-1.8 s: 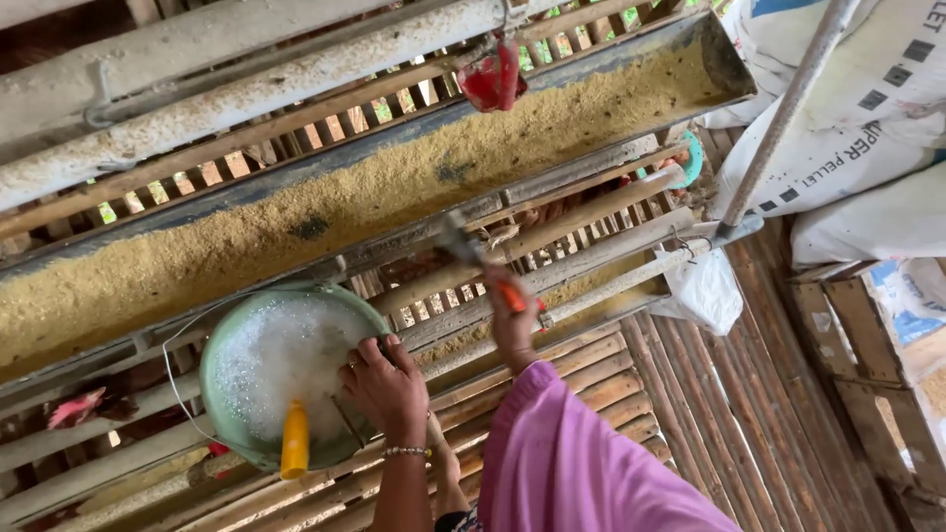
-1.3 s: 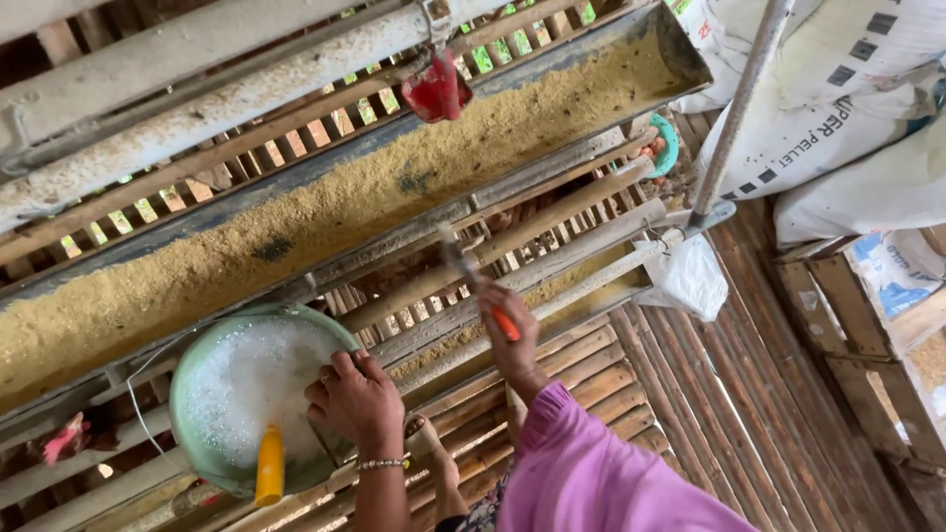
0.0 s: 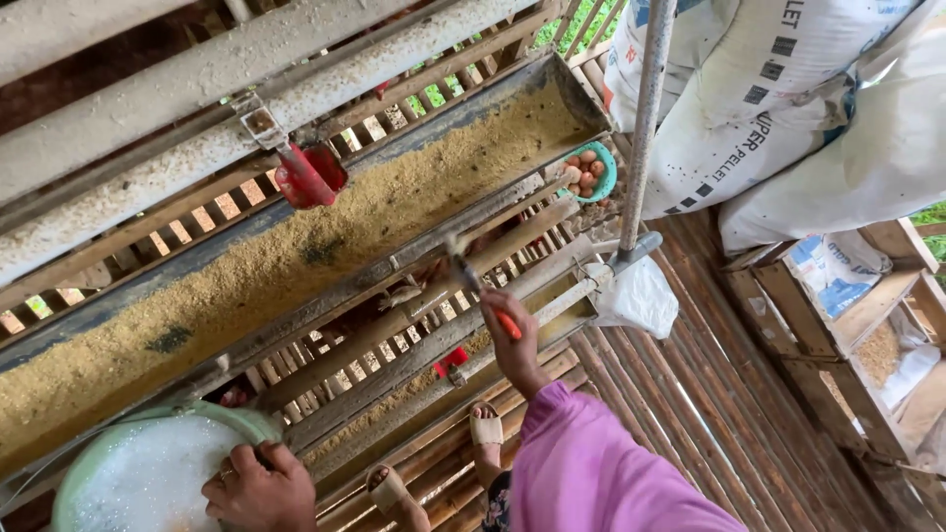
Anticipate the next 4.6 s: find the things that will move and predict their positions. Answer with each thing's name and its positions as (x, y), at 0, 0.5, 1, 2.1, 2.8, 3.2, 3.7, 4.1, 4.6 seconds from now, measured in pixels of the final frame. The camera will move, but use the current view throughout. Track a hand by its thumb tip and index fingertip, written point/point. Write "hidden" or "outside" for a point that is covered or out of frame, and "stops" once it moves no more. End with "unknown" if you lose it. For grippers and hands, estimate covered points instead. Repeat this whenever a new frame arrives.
paintbrush with orange handle: (477, 287) (373, 349) (371, 339) (265, 412) (317, 397) (412, 333) (326, 422) (307, 425) (331, 401)
left hand: (263, 448)/(250, 454) (269, 443)/(262, 448) (272, 444)/(270, 449) (253, 458)/(268, 469) (255, 455)/(272, 465) stops
right hand: (484, 307)/(482, 301) (381, 372)/(372, 366) (365, 359)/(361, 347) (267, 429)/(264, 414) (319, 412)/(314, 404) (418, 343)/(415, 338) (329, 445)/(331, 443) (297, 437)/(293, 431) (339, 403)/(334, 397)

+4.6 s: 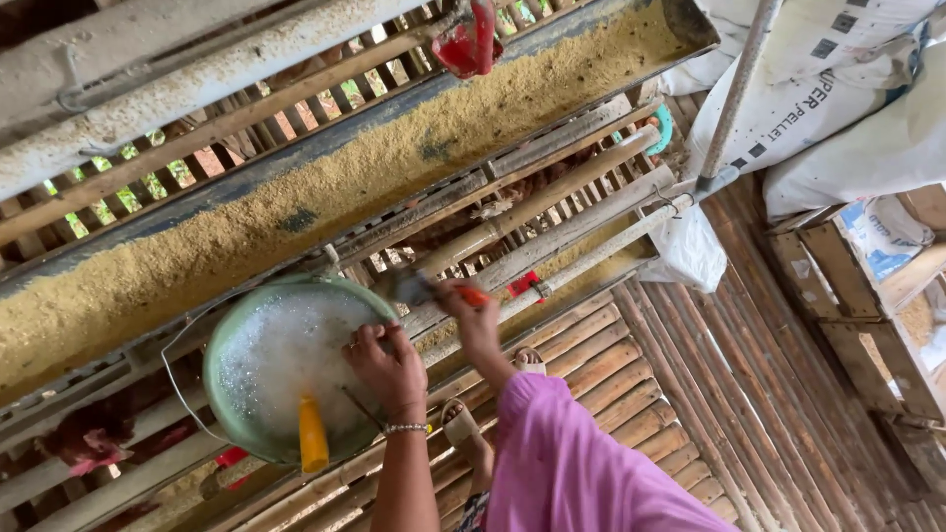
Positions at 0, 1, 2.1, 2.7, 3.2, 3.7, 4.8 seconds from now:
paintbrush with orange handle: (436, 291) (450, 282) (585, 205) (657, 147) (631, 154) (649, 150) (564, 199)
left hand: (390, 323)/(388, 335) (397, 332)/(390, 343) (521, 275)/(507, 271) (567, 262)/(558, 264) (590, 231)/(583, 231) (584, 245)/(577, 243) (561, 254)/(553, 248)
right hand: (443, 294)/(438, 288) (455, 281)/(455, 281) (582, 225)/(581, 216) (650, 172)/(647, 162) (622, 187)/(616, 179) (646, 163)/(628, 170) (563, 245)/(555, 214)

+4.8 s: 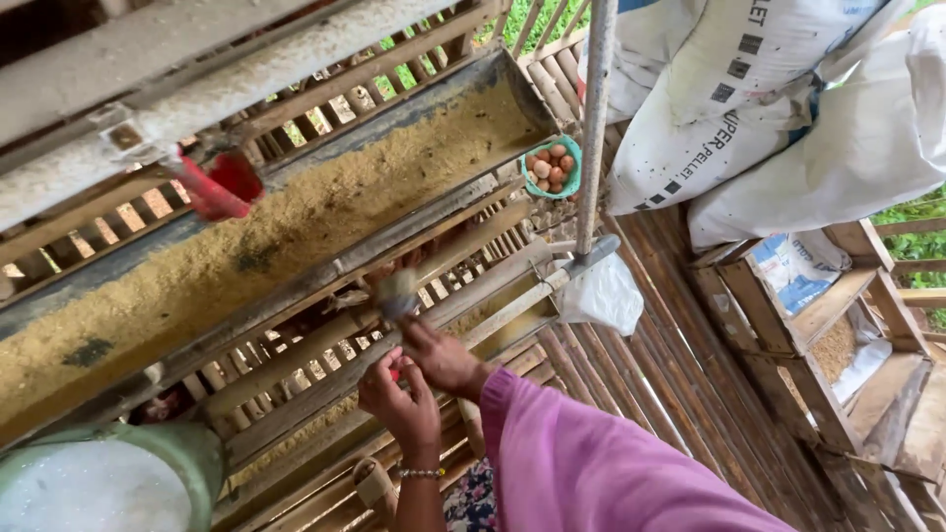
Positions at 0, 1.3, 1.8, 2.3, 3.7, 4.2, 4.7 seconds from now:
paintbrush with orange handle: (401, 307) (161, 519) outside outside outside outside outside
scraper with brown wooden handle: outside outside hidden hidden hidden outside (162, 531)
left hand: (407, 360)/(398, 354) outside outside outside outside stops
right hand: (400, 358)/(388, 326) outside/(156, 527) outside outside outside/(232, 530) outside outside

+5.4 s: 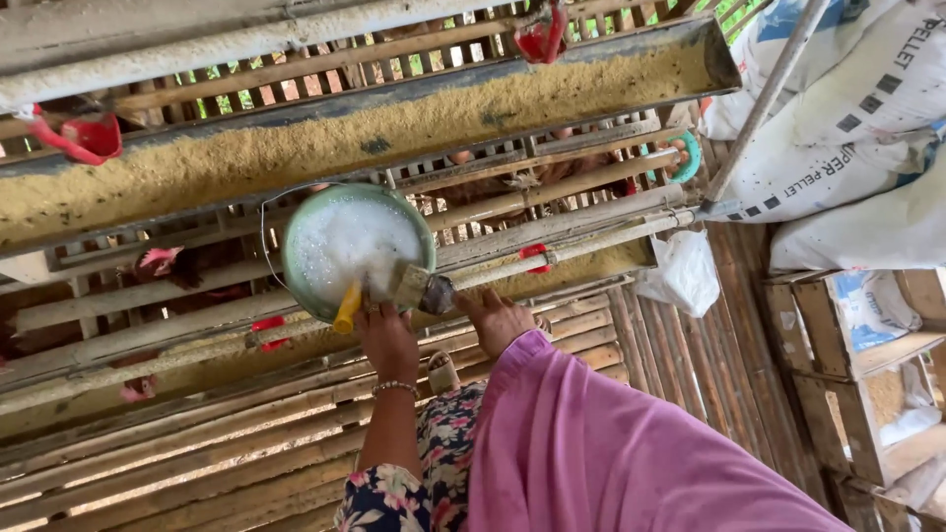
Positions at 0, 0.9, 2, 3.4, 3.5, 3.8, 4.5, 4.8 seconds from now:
paintbrush with orange handle: (435, 293) (440, 285) (414, 283) (441, 275) (469, 263) (444, 271) (489, 261) (435, 275)
paint roller frame with yellow handle: (352, 299) hidden (366, 316) (405, 283) (406, 281) (414, 282) stops
scraper with brown wooden handle: (381, 281) (373, 281) hidden (360, 297) stops
left hand: (409, 317)/(392, 312) (351, 292)/(355, 296) (352, 326)/(364, 333) (416, 299)/(411, 304) (416, 296)/(412, 301) (425, 299)/(420, 303) (424, 290)/(414, 295) (420, 288)/(417, 294)
right hand: (470, 316)/(456, 301) (472, 309)/(468, 299) (457, 301)/(445, 304) (464, 288)/(464, 285) (500, 279)/(498, 285) (462, 290)/(463, 288) (492, 286)/(493, 295) (438, 293)/(440, 303)

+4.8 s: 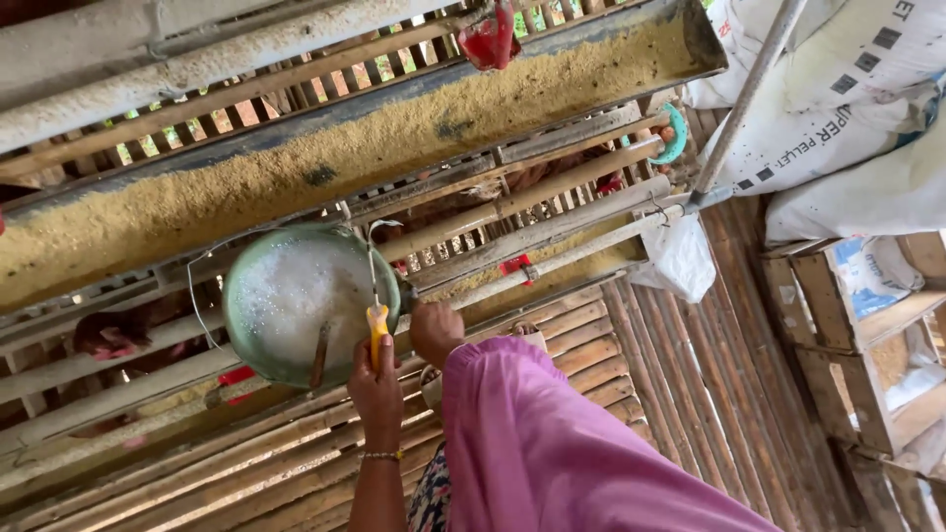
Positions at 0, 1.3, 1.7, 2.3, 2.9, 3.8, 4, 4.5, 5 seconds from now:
paintbrush with orange handle: (409, 300) (477, 274) (585, 237) (555, 243) (653, 204) (670, 192) (629, 212) (636, 220) (587, 238)
paint roller frame with yellow handle: (377, 318) (442, 313) (492, 298) (548, 272) (584, 265) (598, 254) (593, 257) (563, 273) (570, 273)
left hand: (386, 332)/(386, 336) (450, 335)/(440, 332) (500, 322)/(492, 320) (556, 297)/(545, 298) (591, 285)/(582, 287) (605, 274)/(595, 274) (601, 277)/(591, 277) (571, 294)/(563, 292) (578, 292)/(574, 295)
right hand: (414, 320)/(418, 330) (500, 303)/(487, 281) (596, 262)/(589, 266) (573, 261)/(565, 258) (660, 244)/(646, 215) (679, 209)/(666, 204) (641, 230)/(628, 233) (641, 241)/(626, 239) (594, 254)/(585, 259)

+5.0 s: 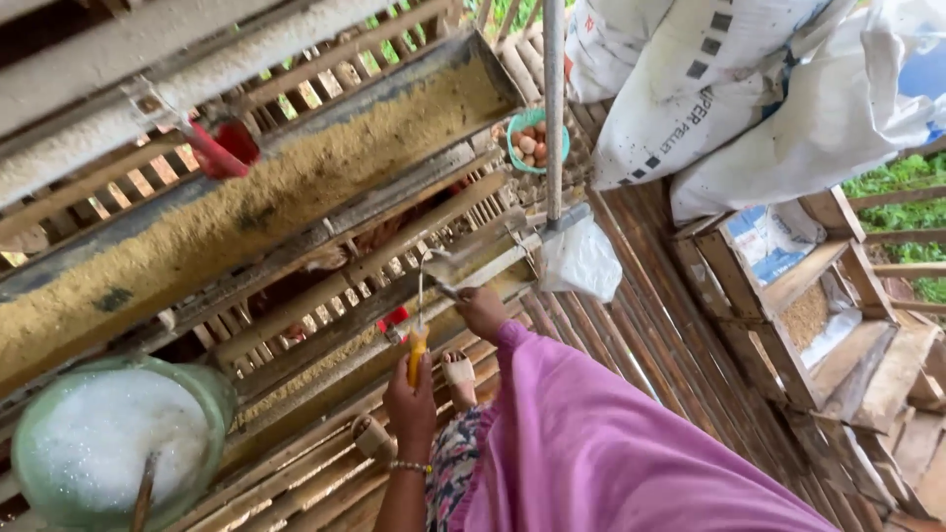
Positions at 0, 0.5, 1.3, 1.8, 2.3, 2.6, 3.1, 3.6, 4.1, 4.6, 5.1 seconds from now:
paintbrush with orange handle: (448, 287) (466, 259) (476, 239) (537, 221) (534, 228) (523, 231) (503, 252) (485, 262) (462, 268) (405, 301) (404, 322)
paint roller frame with yellow handle: (418, 338) (425, 329) (437, 331) (441, 328) (459, 321) (461, 313) (431, 322) (382, 357) (364, 374) (367, 374) (362, 380)
left hand: (426, 359)/(429, 359) (431, 353)/(427, 344) (446, 352)/(445, 348) (449, 351)/(446, 345) (464, 341)/(463, 342) (468, 334)/(462, 330) (437, 349)/(434, 342) (388, 386)/(386, 376) (368, 399)/(370, 390) (371, 398)/(374, 392) (366, 406)/(365, 392)
right hand: (456, 302)/(451, 307) (478, 279)/(470, 272) (493, 255)/(484, 252) (547, 219)/(547, 246) (544, 231)/(540, 240) (539, 241)/(532, 243) (512, 273)/(505, 272) (489, 284)/(486, 271) (467, 295)/(460, 273) (429, 331)/(412, 305) (422, 340)/(411, 332)

